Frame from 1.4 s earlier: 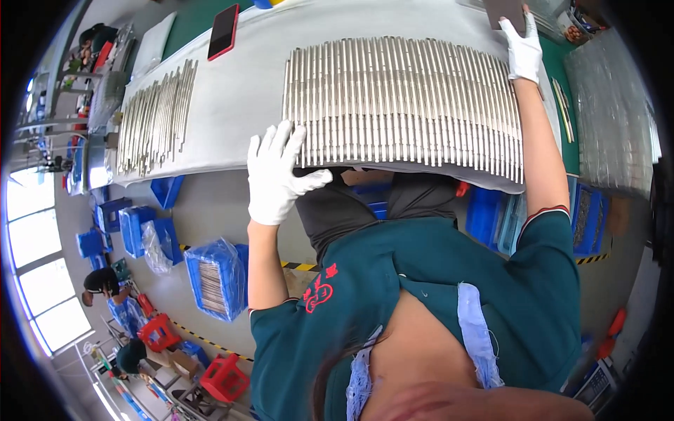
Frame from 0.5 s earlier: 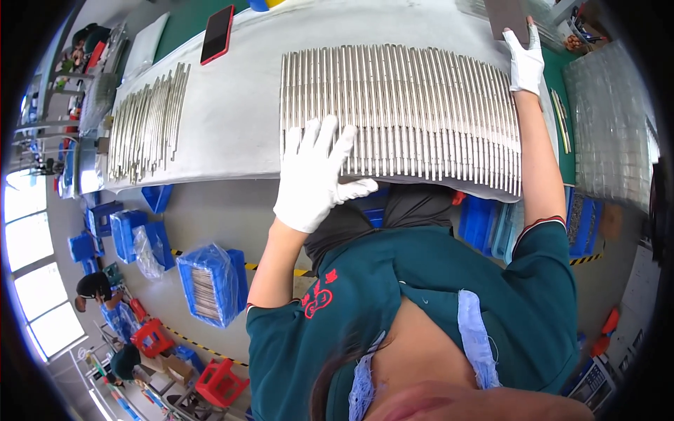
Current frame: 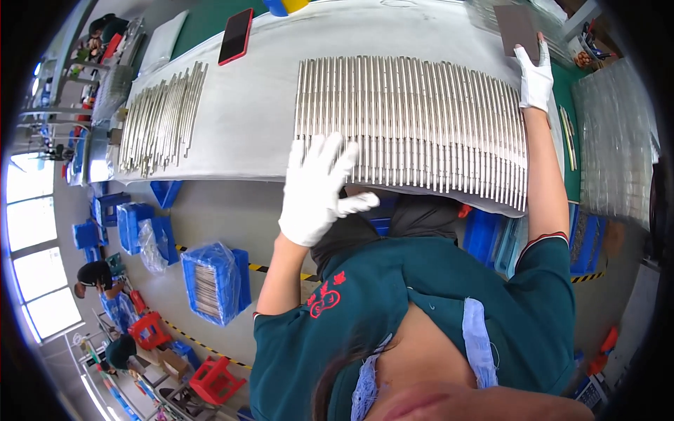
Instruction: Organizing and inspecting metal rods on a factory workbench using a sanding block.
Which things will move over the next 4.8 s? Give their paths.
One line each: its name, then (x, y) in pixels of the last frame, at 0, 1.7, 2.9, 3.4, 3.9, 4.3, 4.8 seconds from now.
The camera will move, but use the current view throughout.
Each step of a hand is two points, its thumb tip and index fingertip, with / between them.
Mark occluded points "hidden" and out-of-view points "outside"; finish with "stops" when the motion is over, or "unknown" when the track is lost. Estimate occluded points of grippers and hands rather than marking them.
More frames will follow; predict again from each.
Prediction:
first bunch of steel rods: (310, 116) (313, 129) (287, 131) (307, 133) (275, 125) (284, 122) (271, 123)
left hand: (373, 201)/(349, 143) (366, 66)/(364, 43) (311, 70)/(307, 45) (355, 67)/(351, 40) (273, 134)/(274, 108) (319, 167)/(308, 131) (297, 169)/(275, 133)

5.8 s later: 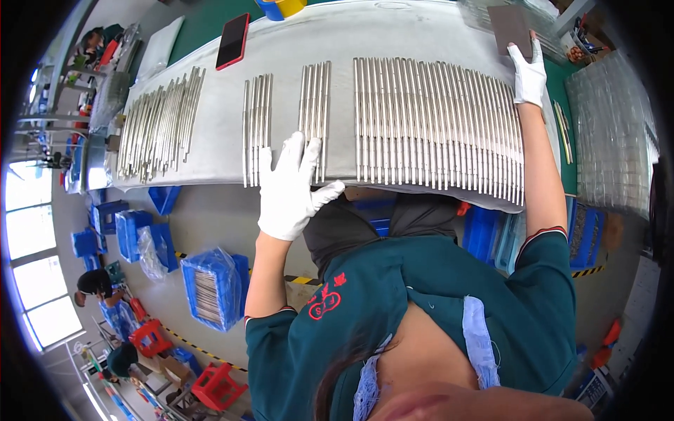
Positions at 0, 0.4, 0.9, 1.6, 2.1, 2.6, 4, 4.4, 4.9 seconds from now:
second bunch of steel rods: (314, 119) (330, 118) (311, 117) (278, 124) stops
third bunch of steel rods: (371, 119) (371, 119) (371, 119) (358, 112) (362, 112) (342, 112) (306, 121) stops
fourth bunch of steel rods: hidden hidden hidden (406, 121) (406, 121) (406, 121) (401, 115) (373, 114) (374, 112)
left hand: (343, 187)/(315, 138) (373, 193)/(346, 138) (344, 188)/(315, 139) (384, 193)/(369, 136) (401, 200)/(388, 141) (371, 191)/(348, 136) (435, 211)/(435, 148) (390, 197)/(382, 138) (409, 198)/(402, 138)

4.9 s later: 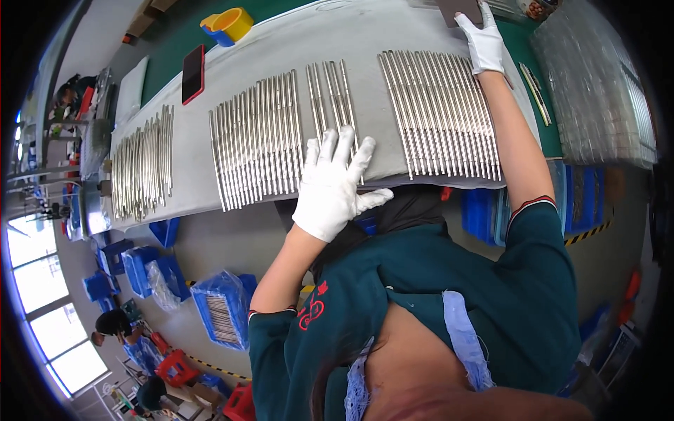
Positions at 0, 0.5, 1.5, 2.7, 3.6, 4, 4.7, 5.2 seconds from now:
brown sanding block: (459, 11) (459, 9) (459, 6) (379, 78) (358, 98) (439, 9) (475, 19) (473, 24)
fourth bunch of steel rods: (333, 116) (363, 116) (371, 113) (377, 128) (377, 124) (374, 118) (372, 116) (350, 119)
left hand: (384, 193)/(364, 136) (362, 185)/(358, 136) (374, 180)/(376, 133) (387, 186)/(381, 147) (376, 174)/(383, 148) (379, 175)/(384, 145) (415, 203)/(407, 145) (381, 207)/(375, 156)

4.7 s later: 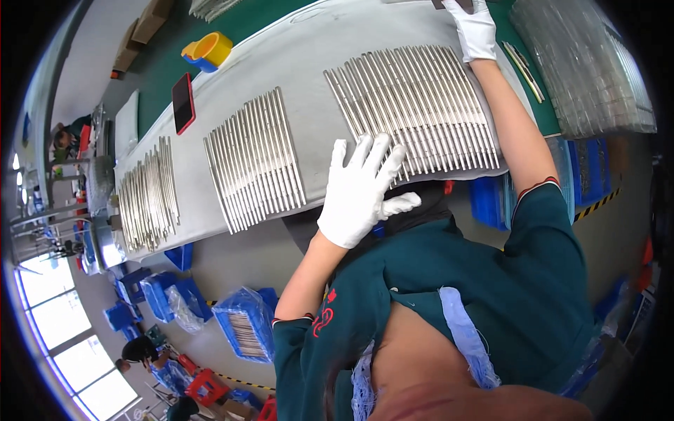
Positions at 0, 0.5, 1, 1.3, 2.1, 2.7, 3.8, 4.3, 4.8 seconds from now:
brown sanding block: (451, 4) (450, 9) (450, 8) (444, 10) (444, 7) (447, 3) (439, 4) stops
fourth bunch of steel rods: (360, 121) (340, 127) (353, 117) (340, 122) (308, 144) (308, 144) hidden hidden hidden
fifth bunch of steel rods: hidden (403, 111) (403, 111) (403, 111) (390, 109) (385, 108) (339, 130) stops
sixth bunch of steel rods: hidden hidden hidden hidden (438, 108) (438, 108) (431, 103) (408, 108) (423, 102)
left hand: (416, 202)/(400, 145) (383, 211)/(369, 161) (413, 204)/(401, 149) (387, 210)/(368, 155) (430, 196)/(428, 134) (430, 200)/(422, 137) (459, 200)/(467, 138) (429, 209)/(429, 143) (453, 203)/(458, 138)

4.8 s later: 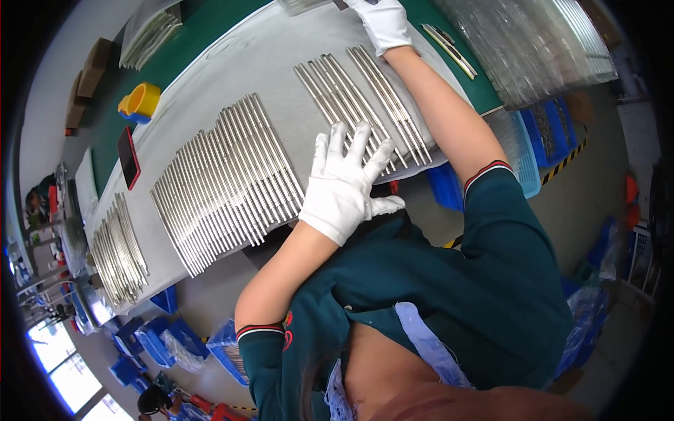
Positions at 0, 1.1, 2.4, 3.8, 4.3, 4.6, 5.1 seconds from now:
brown sanding block: (350, 3) (363, 3) outside outside stops
sixth bunch of steel rods: (343, 111) (288, 137) (291, 144) (312, 121) (301, 133) (334, 123) (334, 123)
seventh bunch of steel rods: (392, 105) (392, 105) (332, 125) (372, 108) stops
left hand: (398, 205)/(389, 138) (364, 228)/(342, 165) (384, 212)/(362, 151) (387, 214)/(371, 149) (379, 214)/(358, 155) (368, 218)/(340, 155) (344, 216)/(307, 163)

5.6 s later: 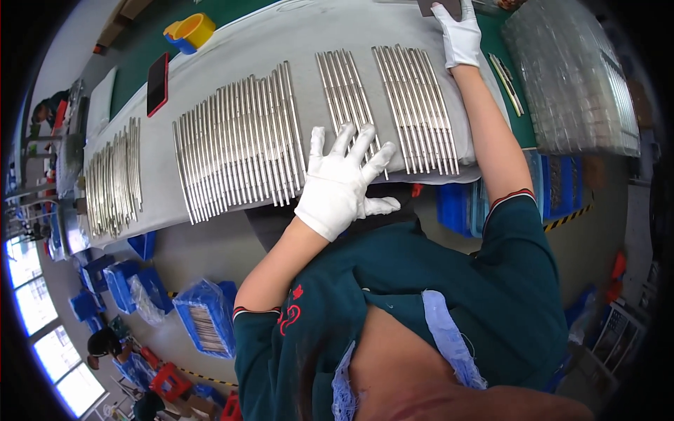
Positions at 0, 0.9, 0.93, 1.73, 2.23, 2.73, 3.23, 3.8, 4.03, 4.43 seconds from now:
brown sanding block: (439, 7) outside outside outside outside (439, 1) (436, 3) outside outside outside
left hand: (393, 207)/(390, 143) (397, 218)/(398, 151) (387, 216)/(382, 148) (326, 196)/(293, 138) (389, 205)/(378, 137) (340, 199)/(305, 137) (351, 153)/(310, 101) (382, 120)/(335, 92) (370, 146)/(331, 103) (304, 192)/(262, 149)

